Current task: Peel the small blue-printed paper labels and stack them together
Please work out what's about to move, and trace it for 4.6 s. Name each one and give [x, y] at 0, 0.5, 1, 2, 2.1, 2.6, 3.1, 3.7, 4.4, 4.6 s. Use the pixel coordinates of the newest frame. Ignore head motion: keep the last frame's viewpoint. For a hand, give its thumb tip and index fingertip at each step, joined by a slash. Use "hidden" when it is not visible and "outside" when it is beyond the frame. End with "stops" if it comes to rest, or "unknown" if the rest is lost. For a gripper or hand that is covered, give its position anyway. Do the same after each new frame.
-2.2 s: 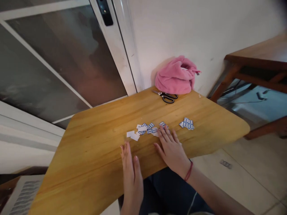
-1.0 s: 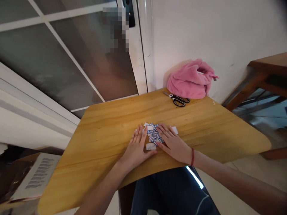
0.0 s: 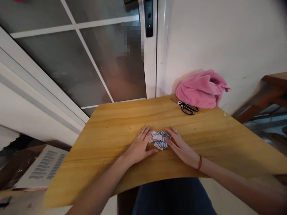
pile of blue-printed paper labels: [159, 140] [159, 141] [158, 140] [158, 138] [158, 138] [157, 139] [158, 142] [155, 139] [152, 132] [151, 131]
left hand: [159, 150]/[155, 130] [161, 148]/[157, 130] [157, 145]/[156, 131] [158, 145]/[154, 129] [158, 145]/[154, 129] [156, 142]/[154, 129] [162, 150]/[162, 135] [165, 152]/[165, 136] [163, 140]/[162, 131] [171, 147]/[167, 132]
right hand: [166, 139]/[164, 129] [161, 128]/[157, 124] [156, 132]/[151, 128] [158, 132]/[155, 126] [158, 131]/[156, 125] [159, 130]/[156, 125] [161, 128]/[159, 125] [162, 127]/[160, 124] [167, 123]/[165, 121] [167, 123]/[166, 121]

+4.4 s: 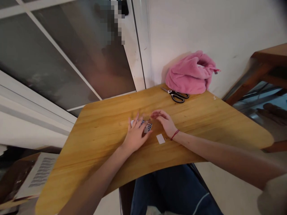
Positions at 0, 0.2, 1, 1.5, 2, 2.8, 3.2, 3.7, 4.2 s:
pile of blue-printed paper labels: [142, 126] [141, 125] [142, 125] [142, 126] [143, 126] [139, 121] [135, 116] [136, 118] [140, 121]
left hand: [154, 133]/[153, 123] [162, 138]/[158, 124] [143, 127]/[140, 119] [144, 128]/[141, 122] [145, 130]/[141, 123] [141, 123]/[139, 117] [138, 117]/[138, 112] [135, 118]/[136, 113] [139, 126]/[144, 119]
right hand: [156, 116]/[154, 113] [157, 115]/[156, 113] [155, 114]/[154, 113] [156, 114]/[154, 113] [153, 120]/[151, 119] [141, 119]/[145, 123] [143, 112]/[141, 114] [145, 108]/[144, 107] [147, 106]/[144, 105]

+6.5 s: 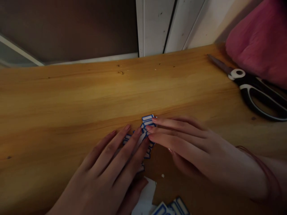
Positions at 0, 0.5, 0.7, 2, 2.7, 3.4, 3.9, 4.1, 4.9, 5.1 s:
pile of blue-printed paper labels: [140, 152] [152, 167] [148, 169] [149, 170] [146, 176] stops
square blue-printed label piece: [148, 122] [154, 112] [147, 120] [143, 130] [144, 130] [139, 125] stops
left hand: [144, 173]/[148, 145] [145, 189]/[160, 173] [138, 184]/[156, 168] [143, 173]/[147, 144] [143, 177]/[150, 143] [142, 169]/[144, 137] stops
right hand: [173, 147]/[149, 138] [173, 141]/[152, 126] [169, 149]/[146, 137] [163, 151]/[150, 123] [164, 147]/[152, 123] [168, 145]/[155, 136] [166, 148]/[153, 134] [167, 147]/[153, 133] [165, 148]/[152, 133] [165, 149]/[152, 132]

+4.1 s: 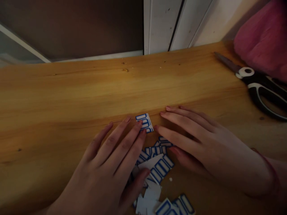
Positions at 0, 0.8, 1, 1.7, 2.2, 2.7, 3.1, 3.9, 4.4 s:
square blue-printed label piece: [144, 123] [144, 123] [144, 123] [144, 122] [144, 123] [144, 121] [138, 114] stops
narrow blue-printed label strip: [165, 142] [164, 141] [164, 141] [164, 141] [163, 141] [168, 141] [166, 138] [169, 132] [188, 164]
left hand: [145, 166]/[148, 134] [146, 164]/[149, 133] [146, 165]/[149, 133] [146, 166]/[150, 133] [147, 168]/[149, 133] [145, 167]/[150, 131] [145, 161]/[144, 123] [136, 163]/[155, 144] unknown
right hand: [171, 144]/[157, 130] [169, 146]/[156, 130] [169, 147]/[156, 130] [168, 147]/[155, 129] [168, 146]/[156, 129] [194, 155]/[176, 150] [182, 155]/[174, 146] unknown

